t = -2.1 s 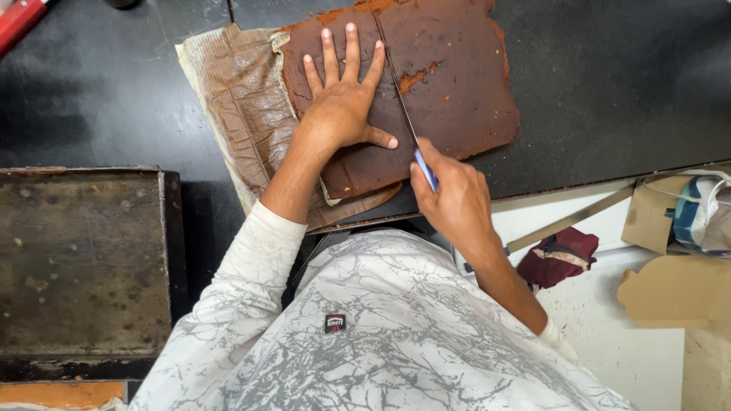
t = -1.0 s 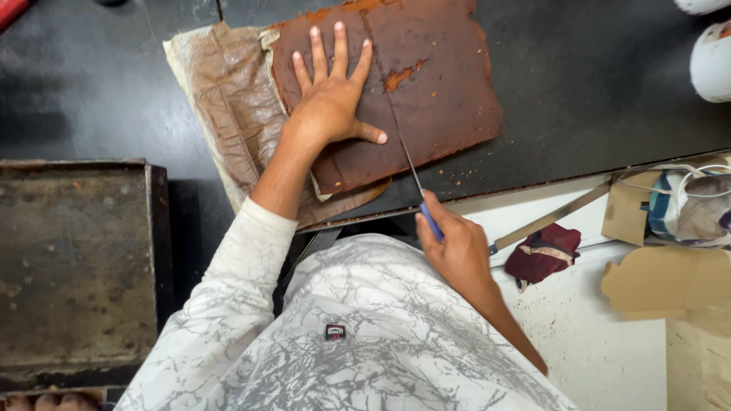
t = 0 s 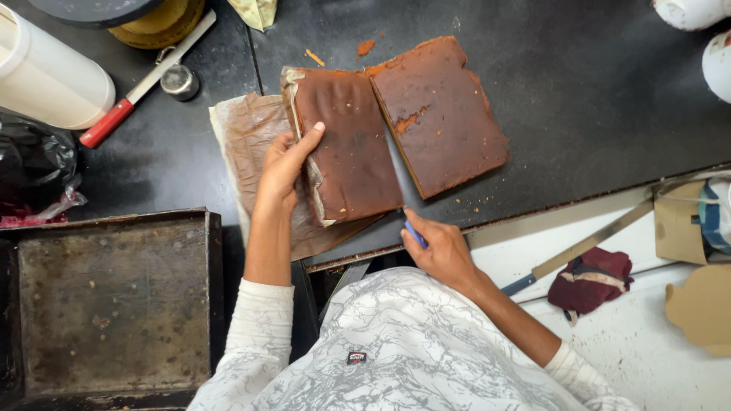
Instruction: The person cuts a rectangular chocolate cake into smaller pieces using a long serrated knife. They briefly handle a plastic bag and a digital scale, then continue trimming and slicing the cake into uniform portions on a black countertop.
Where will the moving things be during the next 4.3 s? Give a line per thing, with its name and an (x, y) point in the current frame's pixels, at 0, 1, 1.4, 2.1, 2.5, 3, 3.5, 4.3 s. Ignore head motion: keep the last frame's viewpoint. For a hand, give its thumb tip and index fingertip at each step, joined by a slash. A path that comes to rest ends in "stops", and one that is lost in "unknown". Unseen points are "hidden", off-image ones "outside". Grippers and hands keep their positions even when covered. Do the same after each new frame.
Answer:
serrated knife with blue handle: (409, 224) (425, 119) stops
chocolate cake half with smooth top: (345, 144) (133, 181) (57, 320) (45, 336) (3, 304) (4, 311) outside outside
brown-stained parchment paper: (251, 154) (242, 113) (142, 212) (63, 261) (108, 267) (102, 276) (38, 351) (38, 351)
left hand: (318, 129)/(312, 128) (32, 200)/(85, 151) outside outside outside outside (62, 193)/(19, 144) outside
right hand: (403, 232)/(407, 207) (319, 131)/(294, 134) (154, 181)/(142, 172) (99, 306)/(47, 252) (113, 338)/(108, 303) (128, 342)/(118, 314) (179, 131)/(168, 87) (284, 192)/(271, 165)

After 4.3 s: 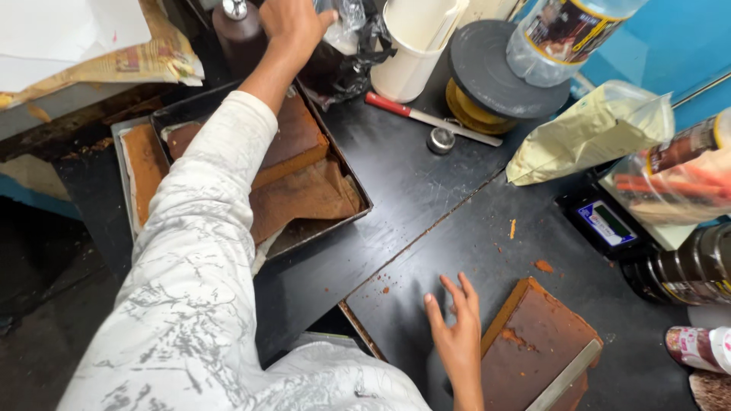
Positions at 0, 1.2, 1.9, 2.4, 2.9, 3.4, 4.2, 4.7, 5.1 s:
black plastic bag: (340, 63) (427, 216) (441, 273) stops
clear plastic bag of sugar: (340, 27) (485, 169) (427, 283) (455, 294) (459, 290) (446, 306) (433, 312) (422, 309) (417, 297)
clear plastic jar of wooden sticks: (680, 171) (680, 171) (680, 171) (680, 171) (680, 171) (730, 160) (395, 126) (395, 132) (395, 132)
left hand: (335, 12)/(310, 1) (538, 67)/(528, 88) (418, 265)/(408, 263) (390, 291)/(427, 259) (416, 327)/(464, 262) (433, 282)/(438, 272) (427, 300)/(429, 289) (424, 303)/(422, 294) (429, 300)/(423, 287)
right hand: (429, 297)/(443, 277) (447, 315)/(504, 298) (422, 335)/(496, 317) (482, 377)/(486, 350) (516, 345)/(539, 328) (693, 196)/outside (403, 165)/(400, 130) (619, 253)/(667, 255) (591, 240)/(604, 235)

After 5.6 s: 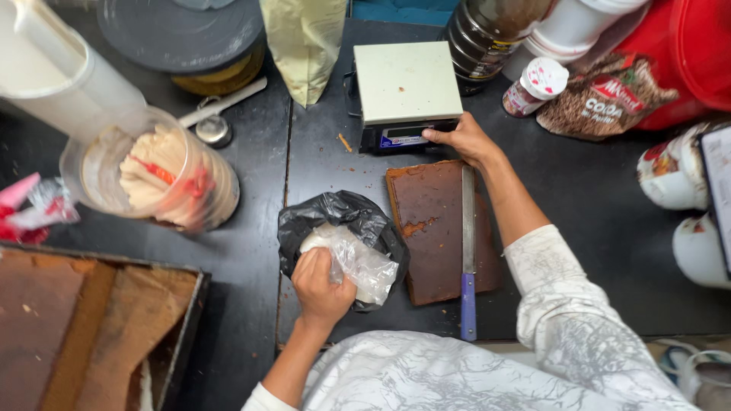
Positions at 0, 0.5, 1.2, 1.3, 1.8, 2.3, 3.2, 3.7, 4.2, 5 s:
black plastic bag: (340, 228) (340, 228) (340, 228) (340, 228) (340, 228) (340, 228) (340, 228) (355, 232) (354, 316) (395, 340)
clear plastic bag of sugar: (348, 263) (355, 259) (352, 266) (347, 265) (324, 278) (340, 282) (374, 269) (352, 269) (368, 293) (411, 314)
digital kitchen scale: (405, 95) (402, 94) (382, 87) (382, 87) (374, 92) (379, 96) (451, 181) stops
left hand: (346, 263)/(334, 261) (352, 258)/(342, 256) (358, 263)/(349, 260) (355, 264)/(345, 262) (340, 271)/(330, 268) (340, 278)/(329, 270) (363, 273)/(356, 268) (347, 332)/(318, 261) (360, 359)/(318, 246) (371, 365)/(355, 262)
right hand: (426, 137)/(432, 110) (443, 137)/(436, 111) (447, 93)/(450, 70) (380, 115)/(385, 85) (346, 103)/(324, 82) (343, 112)/(322, 87) (419, 351)/(438, 240) (356, 307)/(337, 277) (375, 270)/(367, 270) (479, 227)/(475, 239)

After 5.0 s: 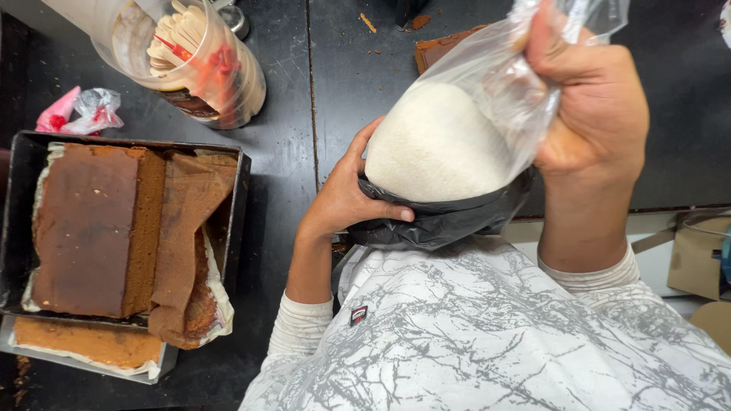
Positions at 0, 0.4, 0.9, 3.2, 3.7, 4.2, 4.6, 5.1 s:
black plastic bag: (440, 219) (471, 230) (470, 230) (371, 125) (360, 92) (350, 63) (369, 107) (375, 114)
clear plastic bag of sugar: (451, 137) (472, 133) (467, 128) outside outside outside outside outside
left hand: (411, 220)/(387, 121) (415, 218)/(388, 120) (404, 210)/(367, 107) (366, 149)/(320, 99) (335, 113)/(309, 81) (285, 115)/(289, 40) (306, 106)/(258, 93) (294, 133)/(250, 120)
right hand: (544, 21)/(538, 34) outside/(608, 21) outside outside (449, 101)/(433, 82) (389, 94)/(392, 19) outside outside

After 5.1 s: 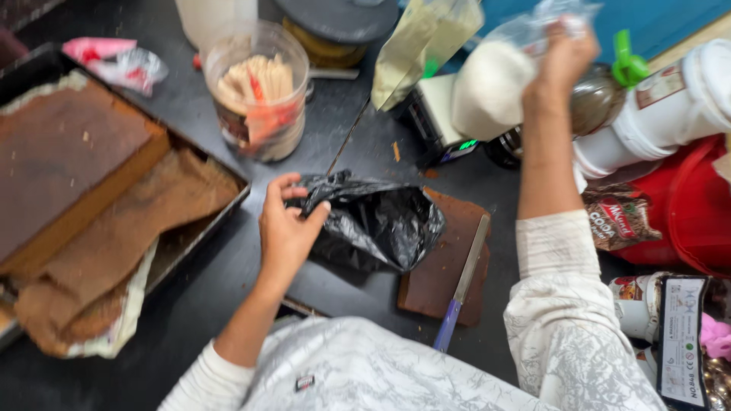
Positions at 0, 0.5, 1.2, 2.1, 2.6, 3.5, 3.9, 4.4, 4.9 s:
black plastic bag: (368, 223) (346, 243) (311, 211) (337, 227) (360, 218) (344, 250) (349, 255) stops
clear plastic bag of sugar: (497, 86) (465, 232) (354, 157) (345, 177) (348, 201) (353, 240) (360, 224) stops
left hand: (326, 205)/(299, 176) (346, 176)/(338, 168) (314, 170)/(298, 146) (298, 229)/(286, 177) (430, 187)/(444, 144) (345, 200)/(352, 192) (360, 209)/(356, 204) (361, 194)/(363, 179) (361, 207)/(367, 191)
right hand: (556, 20)/(556, 21) (565, 139)/(566, 124) (421, 118)/(409, 110) (404, 186)/(457, 128) (382, 131)/(377, 128) (361, 213)/(370, 220) (370, 214)/(382, 214) (374, 208)/(379, 200) (371, 225)/(375, 211)

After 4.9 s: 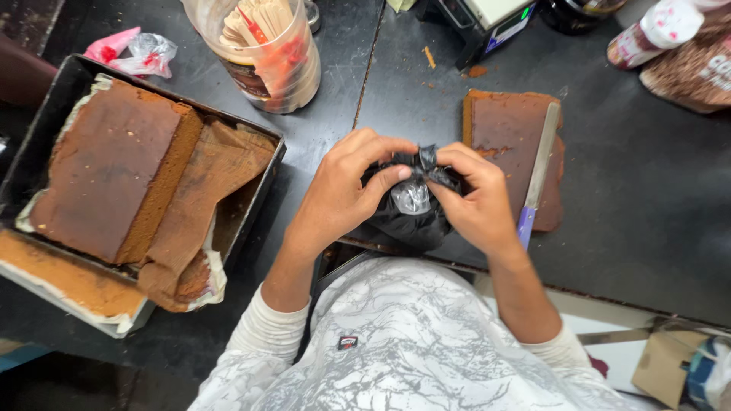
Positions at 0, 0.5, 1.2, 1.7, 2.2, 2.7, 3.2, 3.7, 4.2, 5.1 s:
serrated knife with blue handle: (536, 185) (536, 185) (536, 185) (536, 185) (536, 185) (536, 185) (536, 185) (508, 179) (573, 222) (541, 203)
chocolate cake half with torn top: (512, 158) (512, 158) (512, 158) (512, 158) (512, 158) (512, 158) (512, 158) (490, 158) (505, 160) (441, 165)
black plastic bag: (411, 208) (403, 196) (394, 198) (289, 313) (128, 409) (159, 338) stops
clear plastic bag of sugar: (410, 198) (410, 198) hidden hidden outside hidden hidden hidden hidden hidden
left hand: (406, 171)/(409, 150) (364, 225)/(365, 201) (396, 177)/(391, 172) (231, 340)/(244, 346) outside (2, 370)/outside (269, 180)/(258, 177) (453, 175)/(434, 147) (517, 105)/(496, 84) (366, 170)/(364, 172)
right hand: (425, 180)/(425, 165) (463, 148)/(470, 151) (440, 160)/(440, 153) (438, 158)/(438, 159) (369, 178)/(373, 177) (388, 182)/(390, 180) (497, 181)/(499, 177) (485, 223)/(508, 198) (536, 242)/(541, 236) (528, 229)/(533, 221)

